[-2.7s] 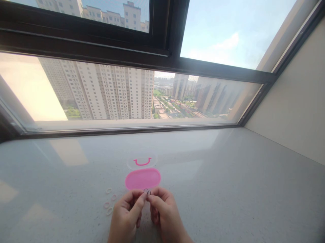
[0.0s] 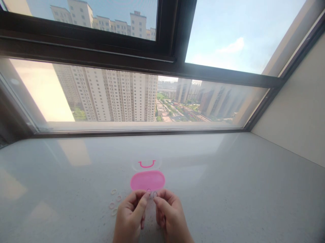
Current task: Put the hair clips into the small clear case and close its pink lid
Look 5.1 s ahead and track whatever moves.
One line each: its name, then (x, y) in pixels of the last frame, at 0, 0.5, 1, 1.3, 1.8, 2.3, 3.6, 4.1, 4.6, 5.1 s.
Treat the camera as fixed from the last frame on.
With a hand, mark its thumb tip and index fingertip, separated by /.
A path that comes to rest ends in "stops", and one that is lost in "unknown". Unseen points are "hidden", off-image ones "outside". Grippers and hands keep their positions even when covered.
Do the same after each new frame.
small dark purple hair tie: (149, 192) (149, 191) (150, 193) (149, 192) (155, 195) (155, 198) (104, 181) (108, 201) (118, 221) (138, 215)
small black hair tie: (155, 194) (156, 193) (157, 193) (158, 193) (158, 194) (157, 198) outside outside outside (162, 219)
left hand: (150, 193)/(150, 199) (150, 193)/(150, 197) (152, 196)/(151, 199) (150, 195)/(149, 198) (155, 200)/(156, 200) (154, 204)/(157, 202) (104, 187)/(103, 190) (108, 199)/(106, 206) (120, 222)/(118, 222) (139, 219)/(137, 216)

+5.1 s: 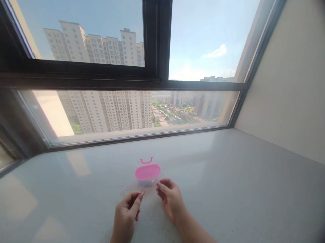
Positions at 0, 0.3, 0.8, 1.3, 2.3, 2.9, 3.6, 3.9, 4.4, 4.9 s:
small black hair tie: (157, 184) (157, 182) (154, 184) (152, 185) (155, 182) (154, 184) (153, 185) (154, 185) (151, 187) (148, 191)
left hand: (144, 194)/(142, 196) (142, 191)/(141, 195) (141, 191)/(141, 194) (142, 192)/(142, 195) (142, 191)/(141, 197) (142, 192)/(142, 197) (143, 191)/(142, 195) (142, 191)/(142, 194) (143, 191)/(143, 195) (147, 195)/(147, 200)
right hand: (159, 183)/(162, 182) (159, 184)/(162, 184) (157, 185)/(160, 186) (155, 187)/(155, 183) (158, 185)/(158, 187) (158, 184)/(158, 188) (157, 184)/(156, 189) (158, 184)/(158, 188) (156, 186)/(156, 191) (152, 190)/(154, 197)

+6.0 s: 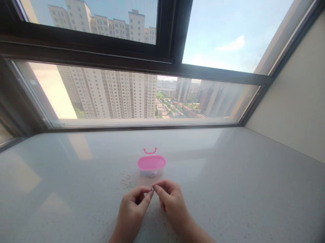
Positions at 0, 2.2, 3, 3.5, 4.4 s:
small dark purple hair tie: (152, 188) hidden (143, 160) stops
small black hair tie: (153, 188) hidden (143, 160) stops
left hand: (152, 192)/(154, 195) (142, 161)/(143, 155) (121, 180)/(128, 181) (120, 182)/(124, 181) (122, 179)/(122, 181)

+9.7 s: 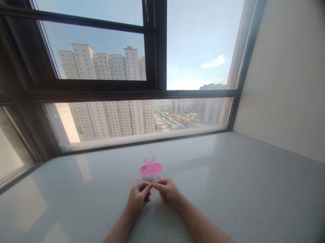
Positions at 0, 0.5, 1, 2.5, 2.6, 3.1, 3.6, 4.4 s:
small pale pink hair tie: (151, 184) (152, 183) (153, 188) hidden (144, 192) hidden hidden hidden
small pale pink hair tie: (153, 184) (154, 182) (157, 188) (158, 196) (158, 195) hidden hidden hidden
left hand: (153, 184)/(153, 189) (152, 185)/(153, 181) (152, 189)/(153, 184) unknown
right hand: (153, 183)/(152, 189) (157, 184)/(155, 186) (161, 189)/(157, 189) (160, 195)/(157, 197) (161, 194)/(158, 196) (163, 194)/(161, 197) (161, 191)/(159, 195) (157, 191)/(156, 194)

